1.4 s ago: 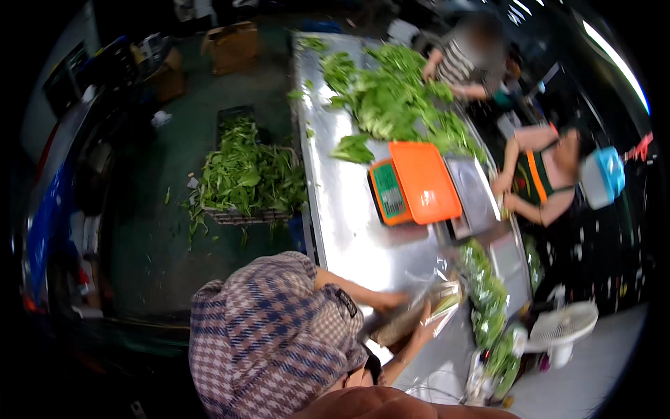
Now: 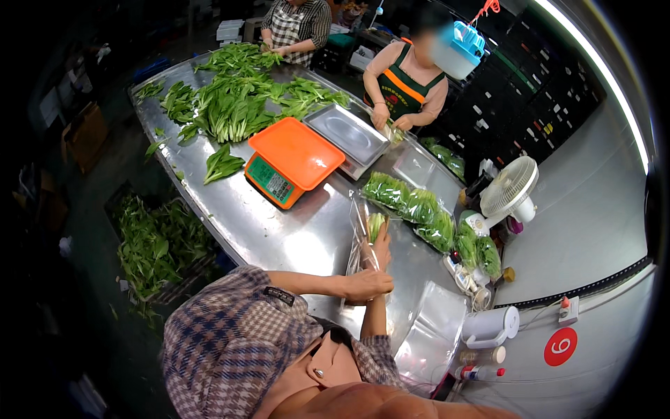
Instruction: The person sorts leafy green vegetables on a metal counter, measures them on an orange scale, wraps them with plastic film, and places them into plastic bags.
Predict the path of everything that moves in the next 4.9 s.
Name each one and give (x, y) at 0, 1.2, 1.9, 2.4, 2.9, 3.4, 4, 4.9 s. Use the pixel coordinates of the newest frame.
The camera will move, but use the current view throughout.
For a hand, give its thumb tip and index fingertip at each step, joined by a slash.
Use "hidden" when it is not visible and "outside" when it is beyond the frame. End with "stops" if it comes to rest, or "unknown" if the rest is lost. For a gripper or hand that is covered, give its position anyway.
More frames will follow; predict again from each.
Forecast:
clear plastic bag of leafy greens: (370, 243) (381, 249) (377, 240) (377, 246) (366, 255) (362, 260) (368, 266) (359, 263)
brown taped cardboard sheet: (364, 262) (381, 253) (371, 247) (373, 254) (367, 259) (385, 255) (479, 330) (436, 341)
left hand: (382, 290)/(386, 288) (383, 264)/(389, 221) (384, 240)/(386, 225) (382, 246)/(383, 239) (377, 250)/(383, 243) (373, 259)/(384, 239) (356, 266)/(358, 248) (341, 247)/(343, 246)
right hand: (361, 252)/(380, 236) (378, 244)/(379, 236) (400, 253)/(401, 252) (404, 246)/(407, 252) (403, 250)/(404, 252) (428, 250)/(428, 245) (494, 367)/(502, 367) (405, 262)/(403, 259)

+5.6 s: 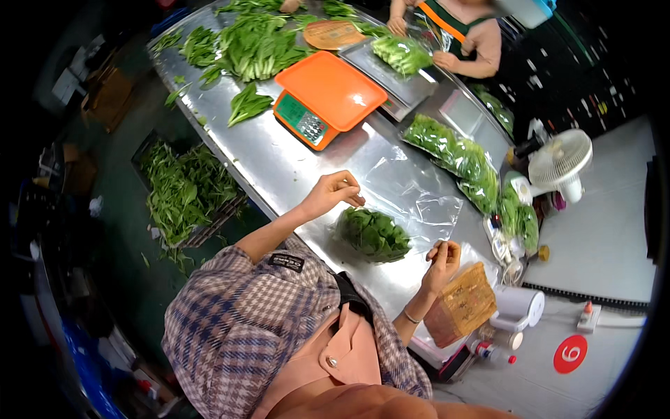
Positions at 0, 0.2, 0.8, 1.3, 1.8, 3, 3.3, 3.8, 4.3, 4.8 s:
clear plastic bag of leafy greens: (377, 231) (378, 228) (396, 178) stops
left hand: (356, 183)/(357, 183) (358, 186)/(363, 183) (338, 196)/(342, 194) (349, 206)/(346, 204) (346, 218)/(344, 221) (353, 223)/(352, 222) (356, 224)/(356, 223) (272, 227)/(269, 229) (243, 251)/(240, 250) (287, 253)/(289, 249)
right hand: (446, 243)/(443, 242) (442, 230)/(438, 226) (415, 233)/(408, 234) (410, 244)/(416, 238) (398, 243)/(400, 240) (390, 218)/(395, 214) (395, 216)/(397, 217) (432, 266)/(426, 266) (373, 292)/(370, 290) (483, 240)/(476, 202)

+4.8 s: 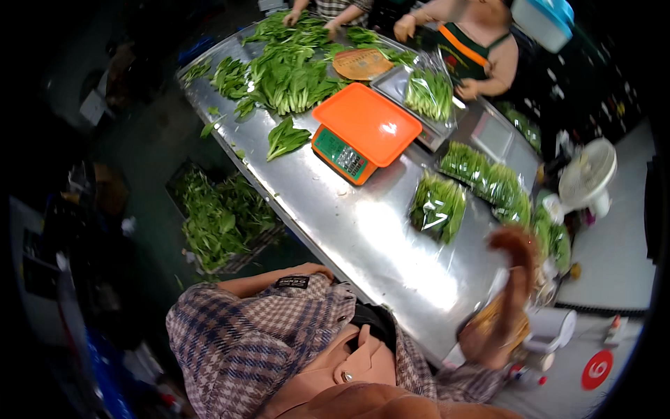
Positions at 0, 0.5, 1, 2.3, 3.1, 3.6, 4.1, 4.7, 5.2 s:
clear plastic bag of leafy greens: (437, 207) (437, 207) (437, 207) (437, 207) (436, 210) (432, 216) (438, 222) (434, 212) (432, 213)
left hand: (328, 283)/(329, 279) (326, 269)/(327, 214) (383, 267)/(392, 232) (399, 232)/(389, 233) (382, 260)/(382, 261) (387, 258)/(386, 259) (385, 257)/(386, 259) (376, 257)/(374, 260) (374, 255)/(373, 260)
right hand: (517, 269)/(510, 231) (534, 236)/(560, 172) (530, 245)/(557, 200) (461, 262)/(463, 270) (454, 275)/(454, 274) (418, 244)/(418, 235) (387, 242)/(385, 244) (397, 273)/(398, 272) (374, 266)/(378, 257)

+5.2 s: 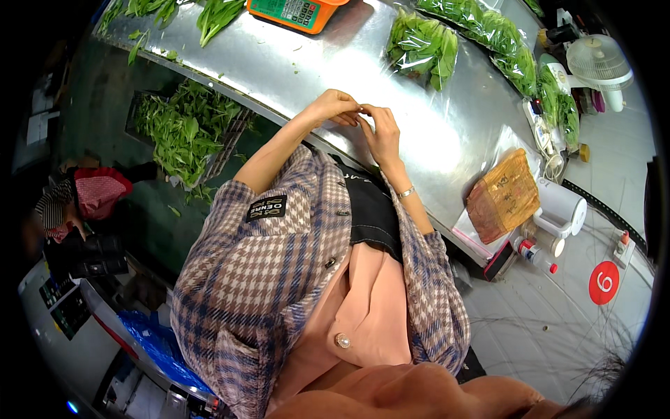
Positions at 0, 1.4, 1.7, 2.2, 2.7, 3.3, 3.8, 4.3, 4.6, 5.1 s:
clear plastic bag of leafy greens: (422, 52) (420, 45) (418, 45) (423, 45) (420, 56) (412, 77) (412, 77) (417, 78) (417, 74) (414, 79)
left hand: (359, 105)/(359, 112) (362, 103)/(361, 110) (354, 110)/(352, 114) (364, 87)/(371, 77) (372, 78)/(372, 77) (361, 70)/(363, 73) (386, 42)/(385, 49) (387, 38)/(383, 46) (385, 37)/(382, 44) (394, 52)/(388, 56)
right hand: (363, 118)/(365, 107) (396, 151)/(397, 143) (416, 261)/(412, 258) (437, 125)/(442, 114) (434, 117)/(433, 116) (445, 93)/(436, 82) (461, 85)/(454, 73) (461, 85)/(452, 77) (464, 81)/(464, 70) (445, 83)/(441, 90)

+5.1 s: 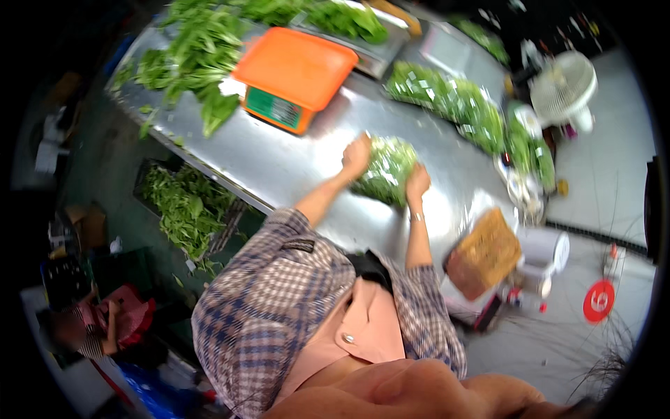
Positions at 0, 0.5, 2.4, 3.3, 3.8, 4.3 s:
clear plastic bag of leafy greens: (385, 170) (372, 169) hidden (427, 90) stops
small bunch of leafy greens: (218, 110) (218, 110) (189, 130) (192, 120) (193, 113) (324, 51)
single stalk of leafy greens: hidden hidden (225, 76) (206, 95) (205, 103) (331, 45)
left hand: (370, 142)/(365, 146) (351, 130)/(343, 126) (206, 137)/(210, 137) (207, 123)/(216, 117) (212, 118)/(219, 112) (314, 80)/(304, 57)
right hand: (417, 163)/(415, 169) (399, 157)/(404, 165) (247, 79)/(248, 76) (218, 120)/(222, 116) (220, 121)/(222, 117) (323, 154)/(324, 140)

